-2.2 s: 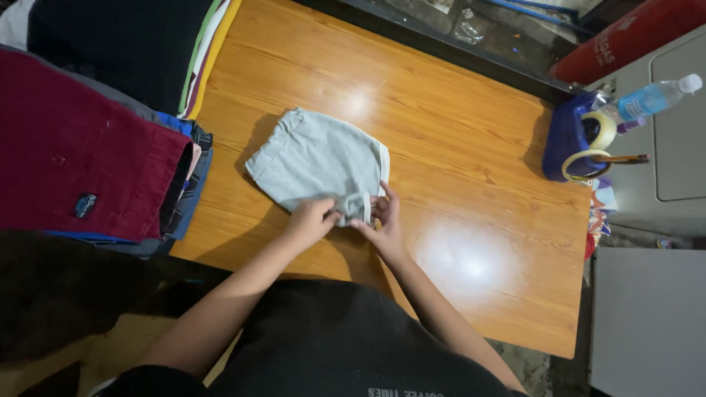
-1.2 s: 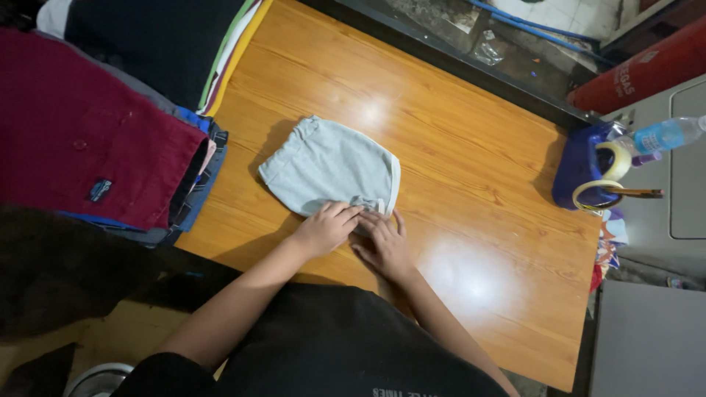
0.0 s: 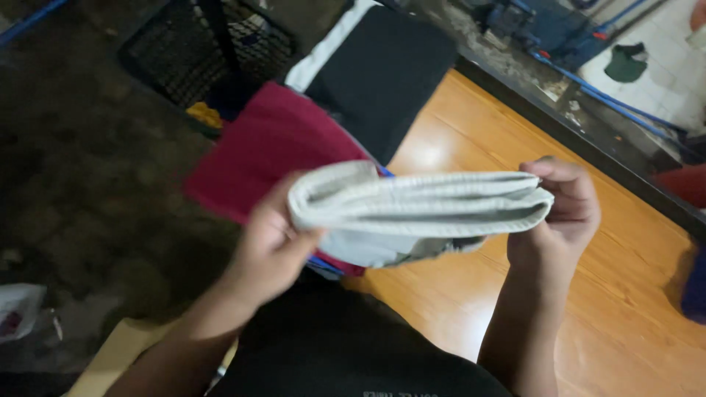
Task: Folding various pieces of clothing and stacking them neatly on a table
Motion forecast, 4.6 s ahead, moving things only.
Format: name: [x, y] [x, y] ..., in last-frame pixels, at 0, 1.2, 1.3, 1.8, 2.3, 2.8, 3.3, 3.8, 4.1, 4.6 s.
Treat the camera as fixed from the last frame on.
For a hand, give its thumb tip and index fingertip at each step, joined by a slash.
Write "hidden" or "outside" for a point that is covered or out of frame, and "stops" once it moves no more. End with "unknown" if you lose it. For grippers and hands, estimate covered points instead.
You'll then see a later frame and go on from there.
light grey shorts with white trim: [414, 212] [315, 209] [308, 204] [309, 179] [309, 180] [302, 166] stops
navy blue drawstring shorts: [232, 95] [232, 95] [232, 95] [232, 95] [232, 95] [232, 95] [232, 95] [232, 95] [232, 95] [222, 80]
left hand: [334, 225]/[337, 177] [295, 171]/[298, 140] [268, 165]/[265, 135] [254, 116]/[248, 103] [263, 131]/[238, 86] [321, 163]/[317, 117] [282, 125]/[270, 95] [256, 118]/[263, 92] [169, 63]/[184, 62] [200, 92]/[208, 89]
right hand: [516, 203]/[530, 175] [397, 207]/[421, 195] [395, 209]/[422, 193] [369, 216]/[383, 193] [363, 214]/[387, 183] [320, 190]/[363, 156] [328, 192]/[376, 159] [335, 193]/[382, 158] [294, 88]/[321, 51] [242, 108]/[263, 98]

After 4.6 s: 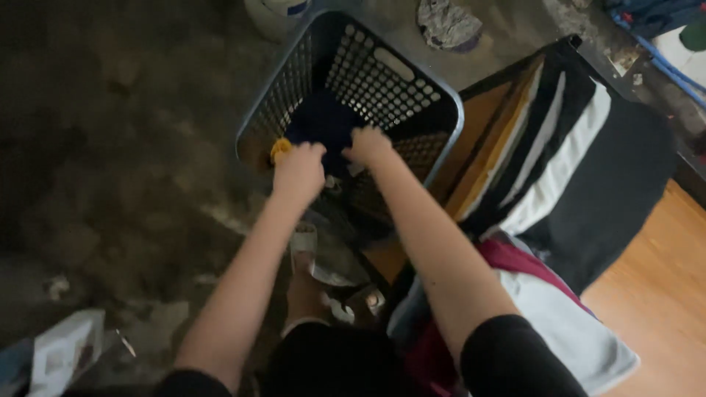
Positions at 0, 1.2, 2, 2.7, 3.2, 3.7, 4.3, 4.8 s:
navy blue drawstring shorts: [325, 129] [333, 118] [490, 252] outside outside outside outside outside
left hand: [318, 164]/[322, 155] [322, 158]/[308, 109] [462, 220]/[463, 182] outside outside outside outside outside
right hand: [340, 153]/[357, 133] [353, 79]/[343, 96] [535, 320]/[561, 276] outside outside outside outside outside

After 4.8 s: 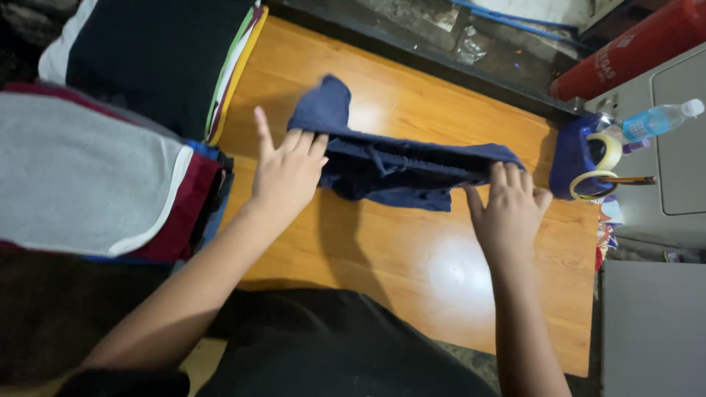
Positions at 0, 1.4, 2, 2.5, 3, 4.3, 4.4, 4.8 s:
navy blue drawstring shorts: [397, 171] [384, 178] [398, 177] [392, 163] [363, 151] [363, 172] [364, 168] [363, 176]
left hand: [322, 159]/[326, 133] [367, 258]/[368, 250] [338, 154]/[343, 136] [289, 117]/[282, 95] unknown
right hand: [467, 191]/[496, 166] [439, 197]/[445, 157] [487, 193]/[499, 184] [513, 206]/[520, 203] [441, 233]/[448, 237] [440, 223]/[446, 220] [442, 196]/[449, 187] [418, 202]/[435, 187]

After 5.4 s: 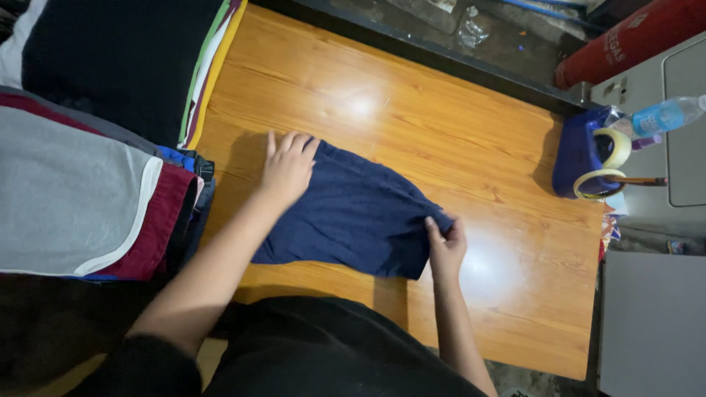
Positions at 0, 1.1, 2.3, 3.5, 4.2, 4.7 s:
navy blue drawstring shorts: [347, 215] [392, 168] [337, 200] [358, 168] stops
left hand: [307, 166]/[313, 145] [300, 136]/[296, 126] [341, 169]/[340, 147] [307, 239]/[300, 217] [318, 232]/[299, 202] [281, 233]/[278, 235]
right hand: [426, 219]/[437, 212] [487, 220]/[530, 220] [380, 194]/[389, 174] [323, 244]/[327, 211] [319, 212]/[329, 194] [321, 234]/[314, 207]

